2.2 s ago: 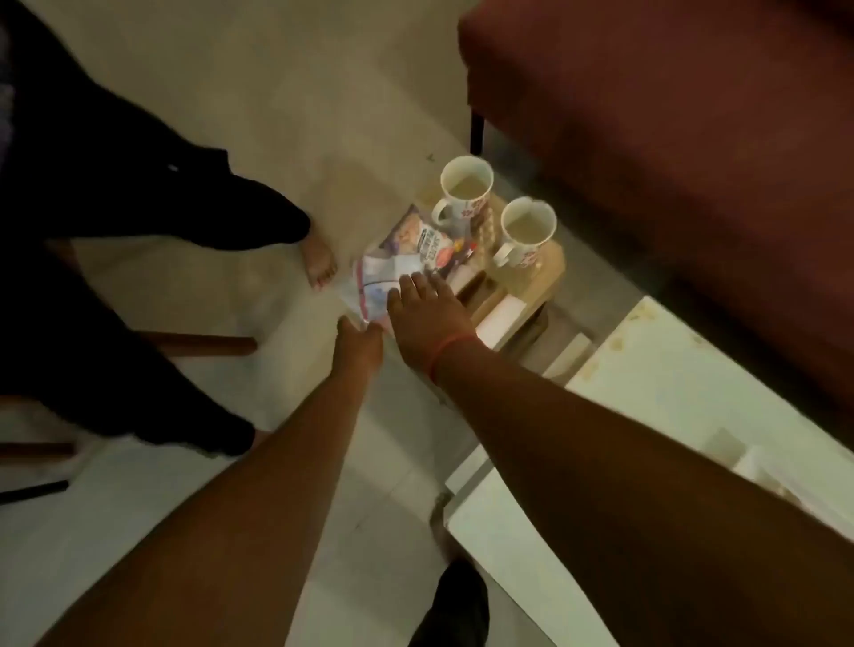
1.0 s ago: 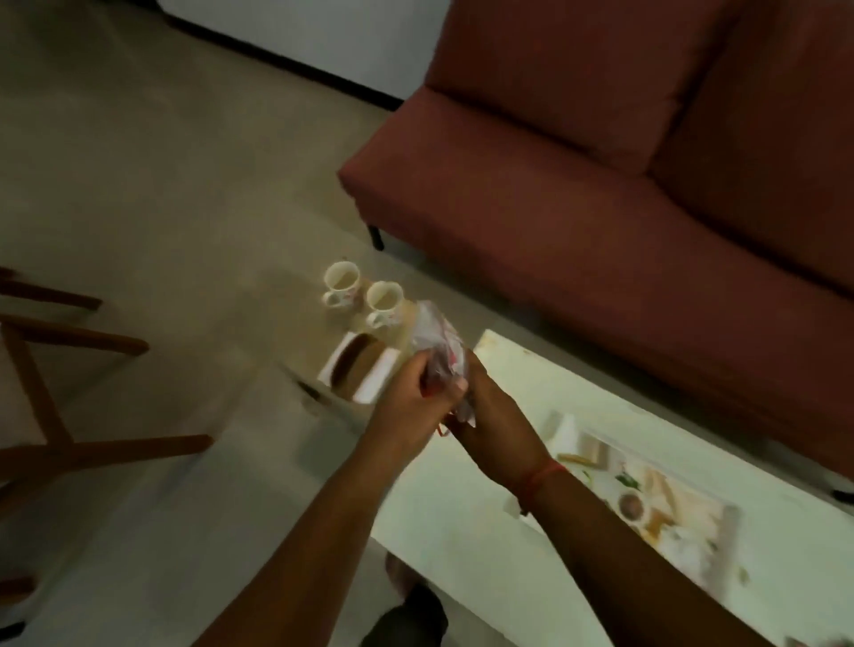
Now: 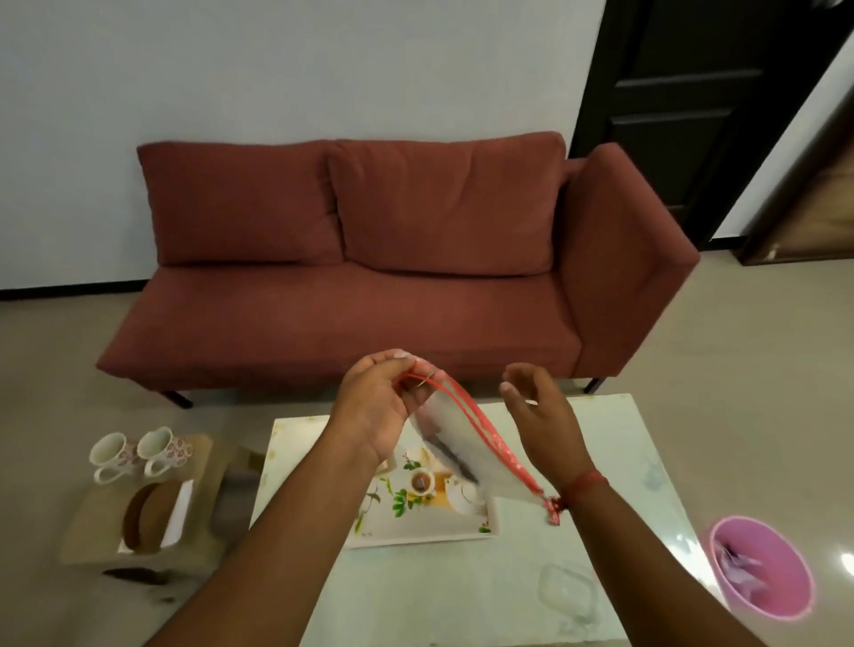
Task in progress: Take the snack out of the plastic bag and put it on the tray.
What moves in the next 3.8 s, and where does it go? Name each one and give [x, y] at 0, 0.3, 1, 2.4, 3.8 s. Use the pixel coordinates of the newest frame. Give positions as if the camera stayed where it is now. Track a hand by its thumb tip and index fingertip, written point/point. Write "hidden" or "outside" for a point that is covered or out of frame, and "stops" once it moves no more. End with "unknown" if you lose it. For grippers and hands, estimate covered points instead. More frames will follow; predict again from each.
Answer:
clear zip bag with red seal: [470, 440] [388, 390] [348, 420] [414, 383] [386, 431]
salted peanuts packet: hidden hidden [363, 473] [437, 414] [402, 465]
red and yellow aloo bhujia packet: hidden hidden [340, 462] [408, 426] hidden
left hand: [416, 363]/[410, 347] [351, 334]/[344, 313] [259, 337]/[263, 334] [321, 342]/[330, 353] [401, 359]/[376, 375]
right hand: [505, 387]/[505, 373] [416, 425]/[419, 398] [427, 383]/[415, 393] [527, 302]/[511, 303] [459, 314]/[450, 285]

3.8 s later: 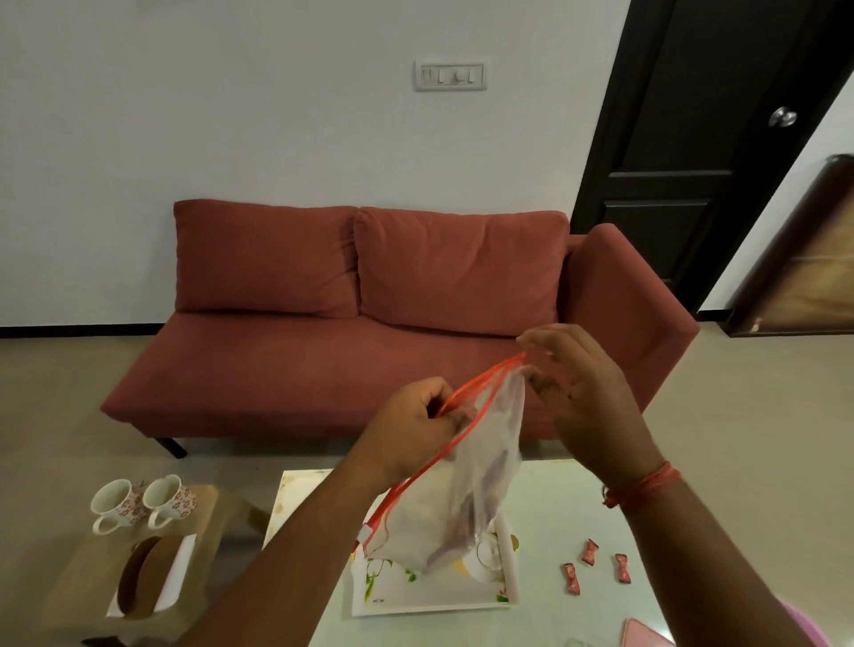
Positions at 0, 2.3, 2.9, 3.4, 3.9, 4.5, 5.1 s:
clear zip bag with red seal: [460, 474] [432, 455] [459, 440] [422, 449] [434, 442] [415, 440] [450, 388]
salted peanuts packet: [478, 507] hidden hidden [416, 467] [440, 435] [444, 425] hidden
red and yellow aloo bhujia packet: hidden hidden hidden [408, 450] [431, 419] [439, 412] hidden
left hand: [472, 407]/[448, 421] [523, 416]/[531, 418] [376, 357]/[370, 348] [317, 390]/[327, 407] [328, 391]/[338, 404] [315, 408]/[309, 399] [452, 390]/[442, 404]

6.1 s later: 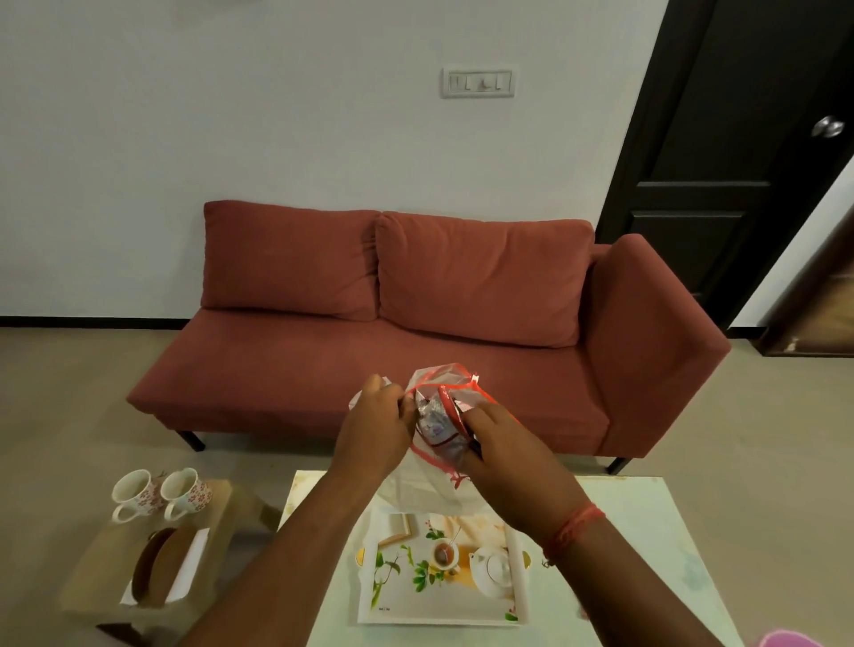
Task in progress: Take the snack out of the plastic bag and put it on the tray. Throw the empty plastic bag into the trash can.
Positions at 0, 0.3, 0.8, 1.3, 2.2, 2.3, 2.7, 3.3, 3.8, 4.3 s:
clear zip bag with red seal: [434, 434] [429, 452] [442, 466] [402, 517] [376, 593] [379, 593] [412, 593] [464, 524] [591, 537] [584, 484]
salted peanuts packet: [444, 424] [479, 465] [449, 472] [506, 513] [484, 555] [488, 554] [490, 559] [493, 567] stops
red and yellow aloo bhujia packet: [447, 414] [463, 419] [448, 456] [497, 475] [458, 574] [460, 572] [461, 580] stops
left hand: [409, 389]/[402, 411] [414, 399]/[407, 417] [414, 449]/[422, 442] [376, 496]/[374, 512] [349, 585]/[346, 591] [351, 583]/[348, 591] [386, 562]/[382, 571] [450, 454]/[454, 447] [572, 470]/[567, 474] [487, 448]/[491, 460]
right hand: [451, 437]/[446, 400] [480, 432]/[466, 412] [482, 475]/[452, 422] [509, 491]/[504, 474] [465, 567]/[480, 555] [472, 561]/[487, 553] [448, 529]/[439, 498] [533, 498]/[514, 491] [591, 471]/[594, 476] [699, 455]/[706, 459]

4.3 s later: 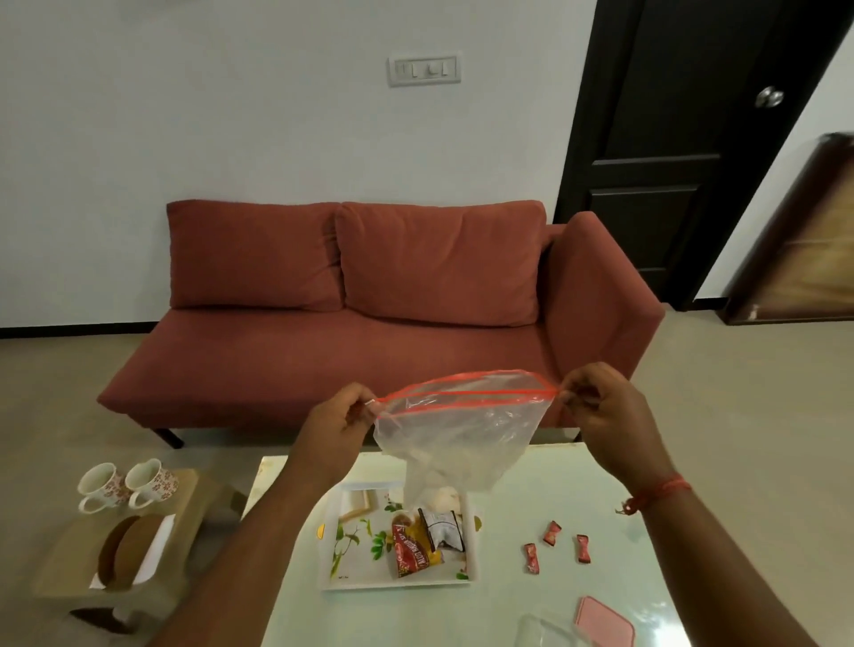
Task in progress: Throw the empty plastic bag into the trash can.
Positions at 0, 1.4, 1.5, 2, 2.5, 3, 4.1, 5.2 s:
clear zip bag with red seal: [460, 430] [427, 422] [428, 420] [439, 434] [440, 439] [435, 421] [748, 514] [759, 583]
left hand: [375, 404]/[378, 414] [370, 388]/[378, 381] [376, 392]/[378, 385] [376, 374]/[377, 389] [399, 323]/[392, 313] [415, 408]/[420, 386] [703, 498]/[726, 483] [608, 544]/[616, 530]
right hand: [567, 399]/[565, 399] [500, 437]/[495, 396] [505, 433]/[493, 411] [511, 417]/[505, 424] [448, 411]/[446, 398] [458, 413]/[449, 393] [782, 547]/[766, 526] [716, 573]/[718, 561]

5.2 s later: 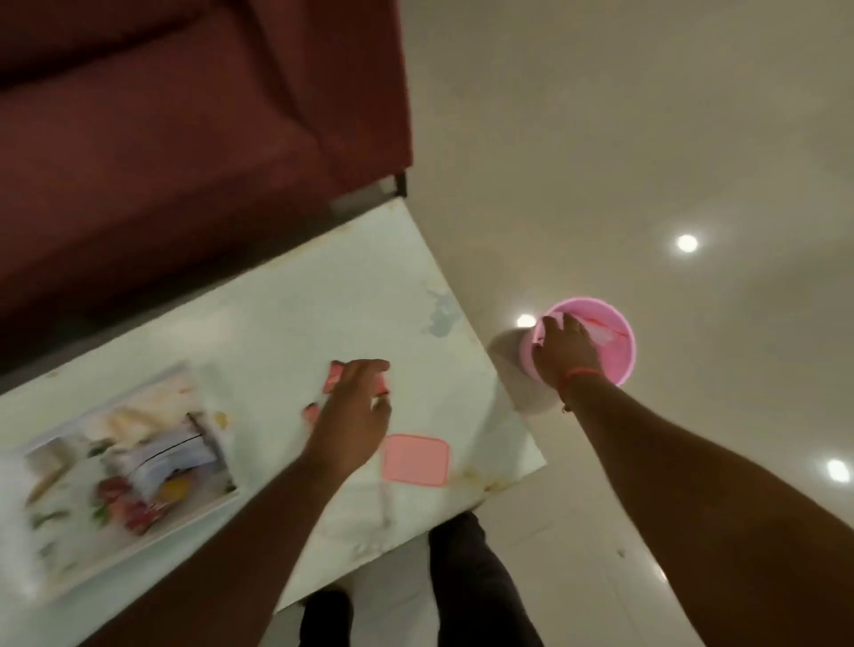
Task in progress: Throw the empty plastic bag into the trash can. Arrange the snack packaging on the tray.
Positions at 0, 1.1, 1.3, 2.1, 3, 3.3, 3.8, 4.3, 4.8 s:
salted peanuts packet: [171, 454] [169, 419] [184, 399] [150, 426] [196, 385] [177, 395] stops
red and yellow aloo bhujia packet: [140, 500] [117, 502] [126, 497] [85, 514] [162, 479] [164, 479] [152, 516] [157, 476] [203, 455]
left hand: [379, 402]/[390, 371] [89, 526]/[95, 510] [107, 497]/[98, 487] [108, 454]/[122, 453] [122, 481]/[99, 495] [125, 483]/[129, 482] [140, 508]/[145, 493] [130, 491]/[152, 476] [177, 474]/[181, 465]
right hand: [542, 342]/[546, 321] [151, 429]/[136, 407] [167, 418]/[158, 368] [151, 476]/[149, 433] [160, 387]/[199, 382] [154, 426]/[176, 414] [148, 505]/[139, 481] [150, 503]/[154, 493] [216, 450]/[223, 463]

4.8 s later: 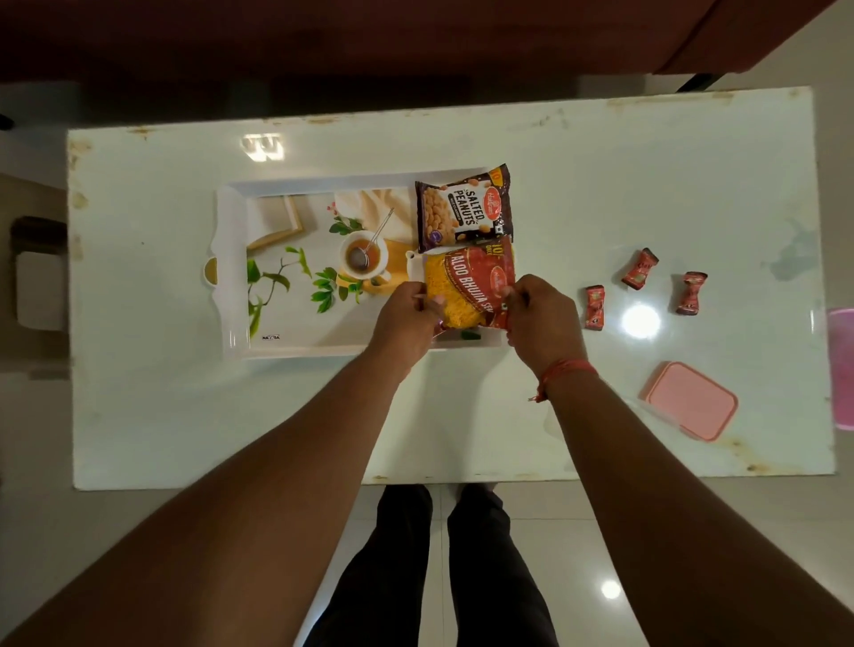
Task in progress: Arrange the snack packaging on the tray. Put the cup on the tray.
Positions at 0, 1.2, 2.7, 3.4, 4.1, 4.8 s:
white floral mug: hidden outside outside [293, 192] [360, 193] [344, 196]
white floral mug: hidden outside outside [324, 273] [351, 277] [359, 286]
left hand: [439, 293]/[433, 286] [110, 294]/[80, 244] outside [298, 238]/[328, 174] [347, 239]/[387, 176] [309, 286]/[321, 281]
right hand: [512, 285]/[508, 304] [135, 276]/[155, 224] outside [313, 308]/[323, 249] [319, 306]/[355, 237] [348, 325]/[369, 243]

